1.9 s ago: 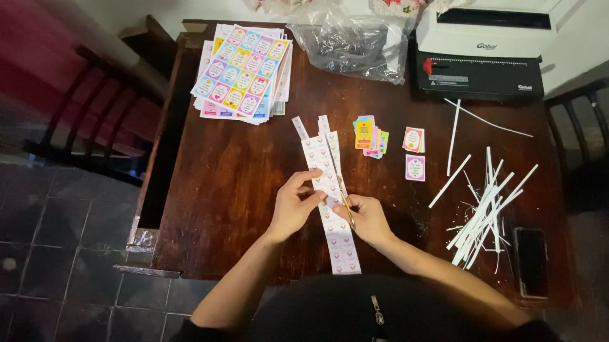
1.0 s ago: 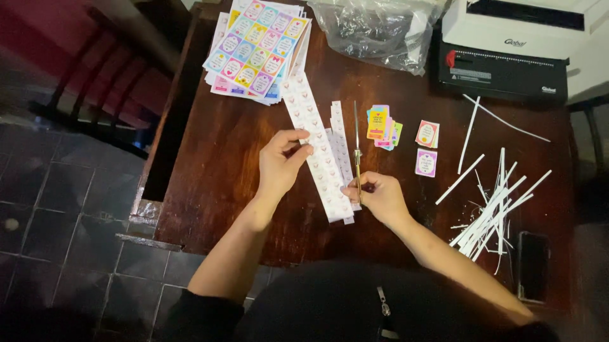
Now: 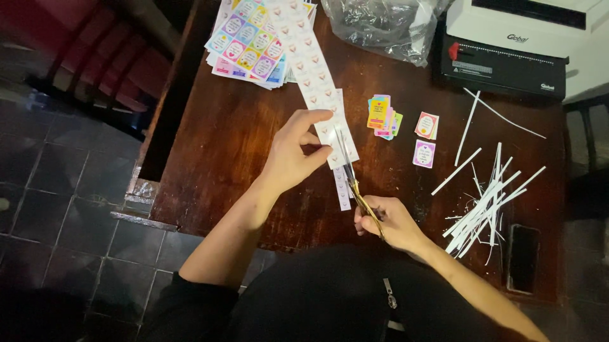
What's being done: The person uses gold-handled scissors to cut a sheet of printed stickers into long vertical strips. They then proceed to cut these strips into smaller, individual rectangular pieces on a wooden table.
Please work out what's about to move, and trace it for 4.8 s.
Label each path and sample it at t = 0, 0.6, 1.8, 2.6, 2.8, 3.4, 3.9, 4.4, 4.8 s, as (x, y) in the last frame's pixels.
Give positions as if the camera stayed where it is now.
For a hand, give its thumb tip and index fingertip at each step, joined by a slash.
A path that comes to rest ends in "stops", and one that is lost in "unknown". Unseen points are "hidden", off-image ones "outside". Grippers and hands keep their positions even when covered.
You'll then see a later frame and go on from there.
white printed sticker strip: (314, 81) (316, 82) (318, 84) (330, 110) (331, 110) (332, 109) (328, 121) (340, 140) (340, 139)
left hand: (328, 150)/(328, 115) (331, 153)/(332, 118) (331, 154)/(332, 121) (334, 162)/(338, 122) (335, 164)/(339, 123) (336, 164)/(338, 123) (324, 147)/(324, 113) (338, 164)/(339, 121) (337, 165)/(338, 121)

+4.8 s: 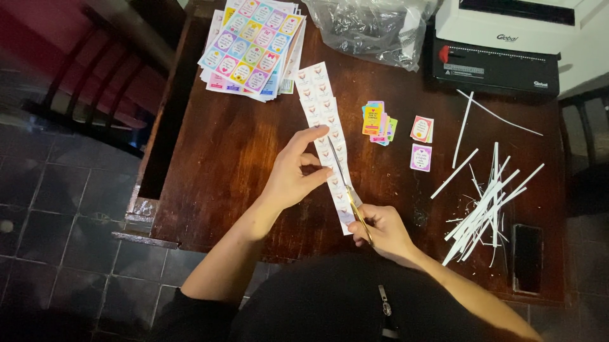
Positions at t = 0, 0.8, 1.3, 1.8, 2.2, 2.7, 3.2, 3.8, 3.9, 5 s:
gold-handled scissors: (347, 191) (346, 192) (350, 190) (350, 191) (349, 184) (348, 183) (350, 182) (349, 179) (349, 179) (354, 172)
white printed sticker strip: (330, 148) (330, 165) (341, 176) (341, 177) (343, 185) (343, 185) (344, 188) (345, 191) (345, 190) (311, 154)
left hand: (329, 173)/(327, 130) (318, 154)/(313, 125) (329, 166)/(327, 134) (329, 166)/(326, 135) (333, 174)/(331, 141) (334, 176)/(334, 143) (338, 181)/(338, 148) (338, 185)/(339, 153) (337, 184)/(337, 152) (317, 167)/(315, 154)
right hand: (349, 225)/(352, 229) (347, 228)/(350, 227) (348, 223)/(351, 223) (347, 225)/(354, 227) (345, 219)/(355, 222) (344, 218)/(353, 220) (345, 214)/(353, 217) (343, 210)/(350, 214) (342, 207)/(349, 213) (350, 202)/(352, 201)

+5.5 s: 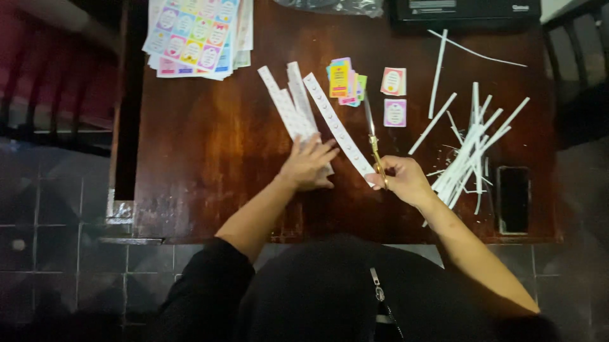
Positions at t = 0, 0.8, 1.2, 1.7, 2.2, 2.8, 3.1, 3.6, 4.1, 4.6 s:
gold-handled scissors: (374, 144) (350, 142) (359, 177) (363, 167) (355, 171) (354, 171) (353, 172) (353, 172) (349, 171) (347, 171)
white printed sticker strip: (341, 131) (306, 160) (299, 156) (299, 153) (301, 155) (303, 156) (303, 156) (296, 159) (297, 158) (301, 158)
narrow white sticker strip: (293, 122) (259, 139) stops
narrow white sticker strip: (306, 114) (272, 126) stops
left hand: (332, 191)/(340, 151) (349, 171)/(351, 168) (333, 146)/(335, 146) (335, 146)/(336, 146) (336, 146)/(342, 144) (337, 148)/(343, 148) (338, 149)/(342, 149) (332, 149)/(337, 150) (334, 147)/(337, 147) (339, 148)/(342, 148)
right hand: (369, 177)/(373, 177) (369, 169)/(373, 170) (358, 201)/(360, 205) (363, 190)/(363, 198) (353, 194)/(356, 200) (354, 191)/(355, 200) (353, 191)/(354, 200) (350, 190)/(352, 200) stops

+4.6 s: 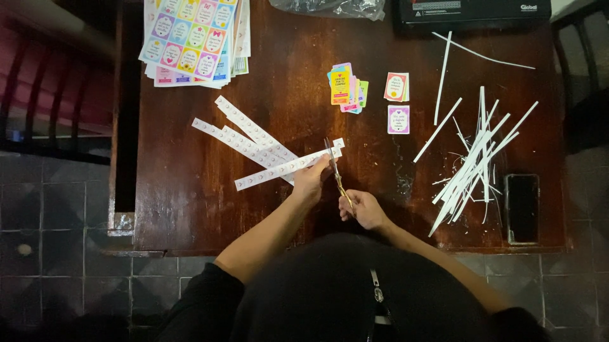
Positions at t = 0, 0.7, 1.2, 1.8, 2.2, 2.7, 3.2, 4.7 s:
left hand: (326, 155)/(331, 154) (326, 157)/(329, 155) (307, 158)/(308, 159) (313, 158)/(320, 157) (314, 158)/(322, 157) (315, 157)/(322, 157) (315, 158)/(323, 156) (322, 156)/(327, 157)

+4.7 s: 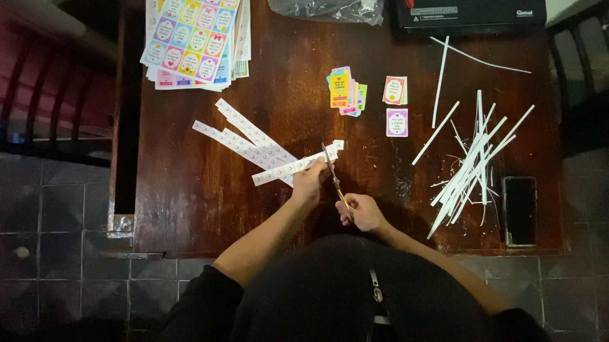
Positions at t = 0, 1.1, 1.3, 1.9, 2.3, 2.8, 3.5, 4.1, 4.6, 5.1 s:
gold-handled scissors: (336, 181) (342, 180) (339, 181) (340, 179) (340, 179) (349, 174) (356, 151) (338, 175) stops
white printed sticker strip: (295, 167) (298, 161) (304, 161) stops
left hand: (321, 159)/(326, 159) (306, 156)/(311, 155) (313, 157)/(319, 155) (316, 157)/(324, 155) (315, 156)/(324, 155) (318, 158)/(323, 154) (318, 163)/(321, 162) (314, 156)/(320, 154) stops
right hand: (335, 203)/(341, 213) (341, 202)/(347, 213) (339, 202)/(345, 213) (342, 199)/(345, 210) (340, 199)/(344, 209) (342, 196)/(346, 203) (349, 176)/(349, 180) (340, 195)/(341, 205) stops

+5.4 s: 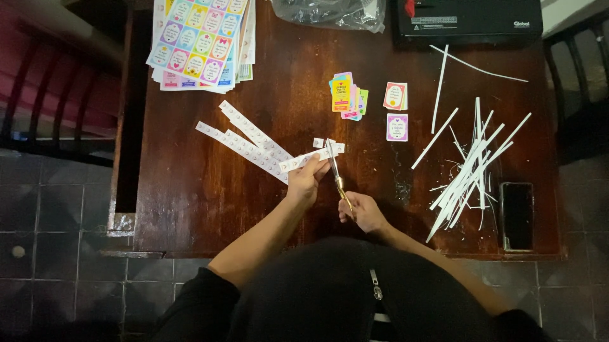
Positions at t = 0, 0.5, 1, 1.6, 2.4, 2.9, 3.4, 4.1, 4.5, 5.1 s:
white printed sticker strip: (308, 160) (312, 162) (312, 163) (316, 163) (320, 163) stops
left hand: (315, 155)/(321, 153) (323, 157)/(327, 161) (324, 158)/(328, 165) (306, 165)/(306, 165) (314, 162)/(312, 164) (314, 162)/(314, 163) (315, 160)/(317, 162) (320, 161)/(323, 162) (320, 161)/(323, 162) (312, 164)/(312, 166)

